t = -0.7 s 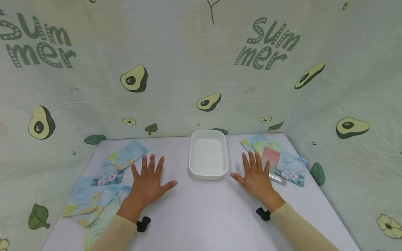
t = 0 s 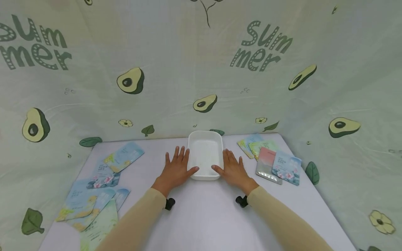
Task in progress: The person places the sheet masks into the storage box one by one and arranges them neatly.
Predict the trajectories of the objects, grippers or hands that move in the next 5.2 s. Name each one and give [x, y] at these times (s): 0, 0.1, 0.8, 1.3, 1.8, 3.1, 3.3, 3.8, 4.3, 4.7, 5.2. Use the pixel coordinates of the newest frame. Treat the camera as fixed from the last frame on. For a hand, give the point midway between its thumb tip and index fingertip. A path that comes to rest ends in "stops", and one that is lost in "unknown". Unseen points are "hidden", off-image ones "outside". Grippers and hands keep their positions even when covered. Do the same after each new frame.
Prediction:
white plastic storage box: [205, 155] [205, 155] [190, 174] stops
blue mask packet with pink flowers: [286, 168] [286, 168] [286, 168] [286, 168] [286, 168] [228, 166] stops
pink and silver mask packet: [268, 165] [268, 165] [268, 165] [268, 165] [268, 165] [244, 166] [238, 171] [235, 168] stops
left hand: [192, 161] [194, 161] [179, 186] unknown
right hand: [221, 159] [220, 159] [205, 179] [204, 181] [250, 171] [230, 175] [236, 168] [231, 162] [231, 162] stops

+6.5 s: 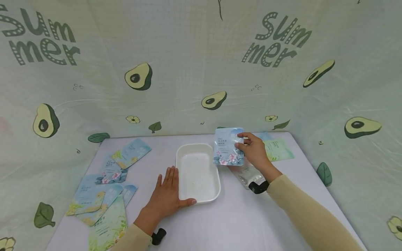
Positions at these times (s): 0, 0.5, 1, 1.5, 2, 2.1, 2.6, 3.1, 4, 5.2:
blue mask packet with pink flowers: [229, 146] [199, 159] [193, 167] [193, 169] [195, 170] stops
right hand: [238, 141] [205, 152] [197, 159] [197, 162] [200, 158] [205, 156] [248, 170] [252, 181] [240, 164] [246, 158]

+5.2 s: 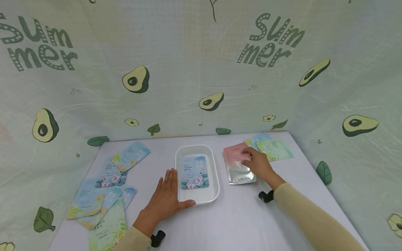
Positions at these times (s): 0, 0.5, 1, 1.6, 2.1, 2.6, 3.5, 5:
pink and silver mask packet: [239, 164] [236, 157] [230, 151] [216, 149] [198, 164] [192, 172] stops
light green mask packet: [274, 150] [274, 150] [274, 150] [274, 150] [274, 150] [274, 150] [274, 150] [242, 167]
right hand: [244, 158] [244, 152] [239, 144] [224, 142] [203, 156] [197, 162] [228, 151] [247, 177]

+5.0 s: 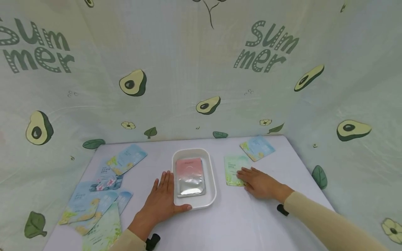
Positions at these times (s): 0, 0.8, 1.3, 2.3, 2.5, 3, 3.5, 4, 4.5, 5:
light green mask packet: [238, 170] [238, 170] [238, 171] [230, 165] [229, 165] [228, 157] [225, 151] [211, 152] [190, 168] [189, 173]
right hand: [243, 180] [242, 168] [244, 168] [236, 158] [235, 158] [236, 149] [233, 143] [218, 144] [196, 158] [193, 162]

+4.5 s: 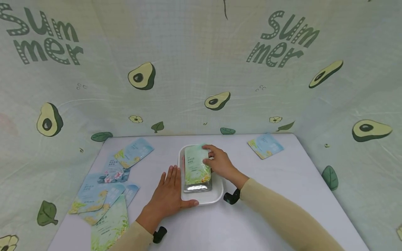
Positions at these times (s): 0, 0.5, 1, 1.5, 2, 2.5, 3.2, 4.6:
blue and yellow mask packet: [266, 146] [266, 146] [266, 146] [266, 146] [265, 145] [249, 151] [238, 170] [237, 169]
right hand: [203, 155] [200, 159] [212, 151] [255, 150] [258, 152] [245, 165] stops

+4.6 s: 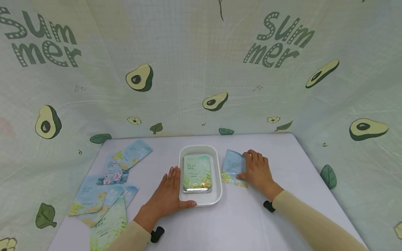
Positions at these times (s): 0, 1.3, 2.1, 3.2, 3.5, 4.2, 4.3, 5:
blue and yellow mask packet: [236, 169] [235, 162] [227, 152] [196, 169] [196, 170] stops
right hand: [243, 168] [244, 154] [236, 144] [200, 159] [202, 161] [217, 161] [218, 166] [214, 187]

